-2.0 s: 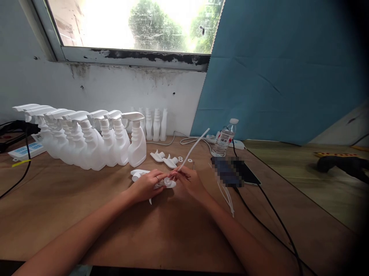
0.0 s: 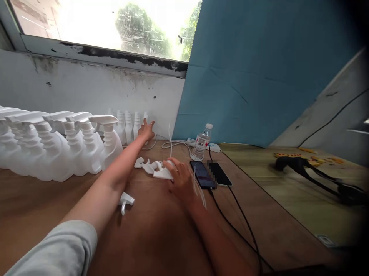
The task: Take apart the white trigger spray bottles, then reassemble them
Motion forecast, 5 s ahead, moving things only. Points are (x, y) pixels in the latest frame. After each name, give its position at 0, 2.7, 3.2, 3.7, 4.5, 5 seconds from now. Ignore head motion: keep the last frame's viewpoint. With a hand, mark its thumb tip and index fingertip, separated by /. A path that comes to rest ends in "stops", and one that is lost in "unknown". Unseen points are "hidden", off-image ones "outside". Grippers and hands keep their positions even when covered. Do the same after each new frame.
white trigger spray head: (164, 172) hidden (198, 119) (154, 138) (133, 141) (131, 142)
thin white dip tube: (171, 143) hidden (170, 150) hidden hidden hidden
white plastic bottle body: (145, 123) (150, 166) (151, 170) (144, 183) (117, 185) (117, 186)
left hand: (155, 134)/(155, 124) (154, 175)/(148, 166) (156, 182)/(147, 172) (159, 176)/(146, 164) (122, 137)/(128, 136) (122, 137)/(126, 137)

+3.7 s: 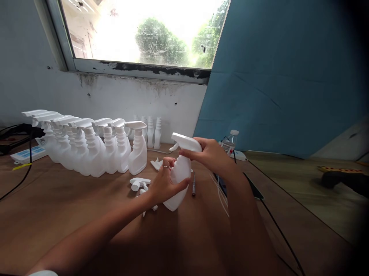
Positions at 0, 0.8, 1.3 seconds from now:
white trigger spray head: (186, 143) (168, 146) (167, 147)
white plastic bottle body: (178, 185) (160, 184) (160, 185)
left hand: (188, 180)/(175, 167) (160, 142)/(163, 141) (160, 142)/(163, 141)
right hand: (180, 151)/(183, 151) (163, 157)/(161, 158) (160, 156)/(160, 157)

